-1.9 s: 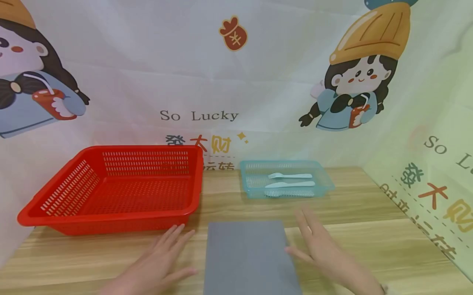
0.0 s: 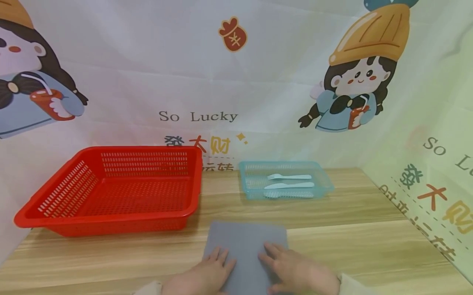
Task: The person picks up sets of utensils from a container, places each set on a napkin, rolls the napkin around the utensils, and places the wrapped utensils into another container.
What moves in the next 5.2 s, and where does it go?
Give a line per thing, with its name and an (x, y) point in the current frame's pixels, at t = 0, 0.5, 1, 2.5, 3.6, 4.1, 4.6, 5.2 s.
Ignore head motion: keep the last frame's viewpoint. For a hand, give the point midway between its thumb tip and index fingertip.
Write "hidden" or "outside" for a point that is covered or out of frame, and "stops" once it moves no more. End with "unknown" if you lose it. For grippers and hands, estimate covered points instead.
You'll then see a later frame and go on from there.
left hand: (229, 270) (233, 272) (229, 265) (226, 266) (257, 187) (261, 180) (262, 184) (261, 186)
right hand: (256, 265) (255, 269) (255, 268) (255, 255) (271, 185) (275, 183) unknown

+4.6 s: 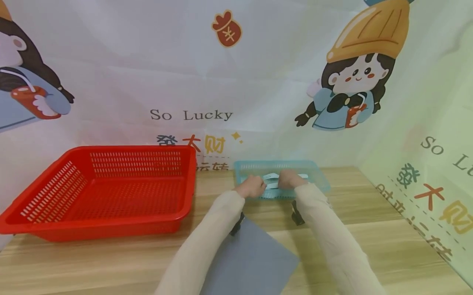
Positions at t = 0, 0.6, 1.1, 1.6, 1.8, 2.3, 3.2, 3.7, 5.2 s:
pale blue plastic spoon: (280, 193) (280, 193) (278, 180) (268, 167) (260, 180) (239, 205) (225, 217) (227, 223) (224, 223)
left hand: (258, 184) (257, 187) (255, 177) (250, 171) (250, 176) (243, 201) (225, 213) (224, 217) (220, 220)

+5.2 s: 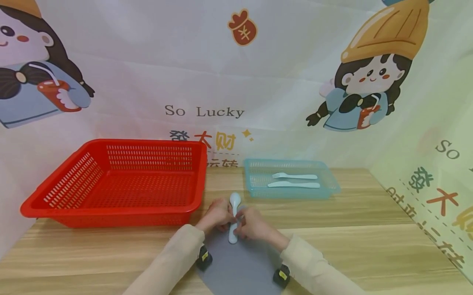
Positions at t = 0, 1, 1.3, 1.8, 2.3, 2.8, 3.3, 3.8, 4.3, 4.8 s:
pale blue plastic spoon: (234, 218) (235, 220) (236, 220) (237, 222) (237, 222) (237, 224) (240, 231) stops
left hand: (228, 215) (231, 217) (231, 217) (230, 219) (231, 218) (230, 219) (234, 206) (252, 179) (262, 175) (264, 177)
right hand: (230, 220) (231, 222) (232, 221) (233, 220) (233, 220) (232, 220) (239, 211) (261, 183) (280, 172) (279, 176)

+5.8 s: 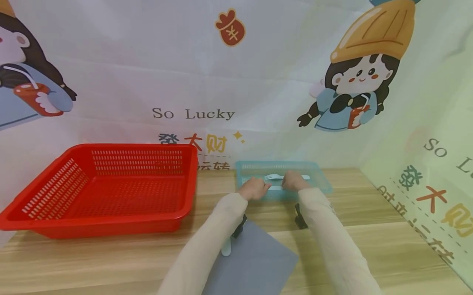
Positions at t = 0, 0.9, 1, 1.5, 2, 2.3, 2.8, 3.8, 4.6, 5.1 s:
pale blue plastic knife: (280, 188) (284, 172) (283, 171) (263, 160) (252, 182) (245, 205) (235, 221) (236, 233) (234, 227) (234, 229)
left hand: (259, 187) (259, 179) (258, 177) (255, 173) (258, 189) (249, 204) (240, 220) (223, 229) stops
right hand: (278, 183) (274, 172) (272, 170) (259, 162) (252, 178) (242, 195) (234, 209) (232, 224) stops

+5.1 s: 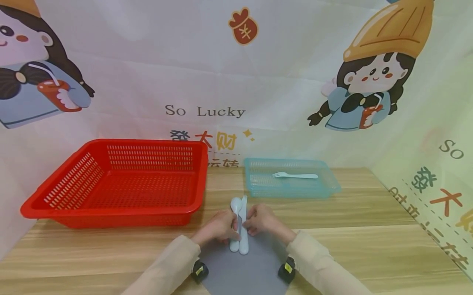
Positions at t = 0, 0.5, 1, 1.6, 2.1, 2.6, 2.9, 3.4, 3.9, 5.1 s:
left hand: (231, 228) (233, 231) (232, 232) (232, 232) (233, 231) (238, 212) (248, 195) (259, 181) (264, 177) (265, 184)
right hand: (240, 217) (241, 220) (239, 217) (238, 219) (238, 218) (240, 209) (247, 198) (262, 182) (273, 174) (284, 179)

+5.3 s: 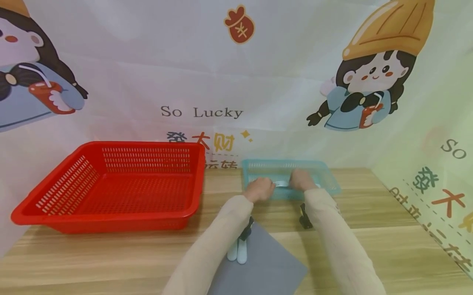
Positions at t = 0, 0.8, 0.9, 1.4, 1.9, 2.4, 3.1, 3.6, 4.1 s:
pale blue plastic fork: (289, 184) (279, 171) (275, 169) (260, 167) (254, 184) (251, 206) (242, 229) (244, 236) (249, 236)
left hand: (264, 185) (267, 176) (266, 174) (262, 171) (255, 181) (250, 203) (242, 223) (237, 228) (234, 233)
right hand: (284, 183) (266, 168) (263, 165) (254, 167) (249, 170) (247, 187) (242, 217) (243, 225) (246, 223)

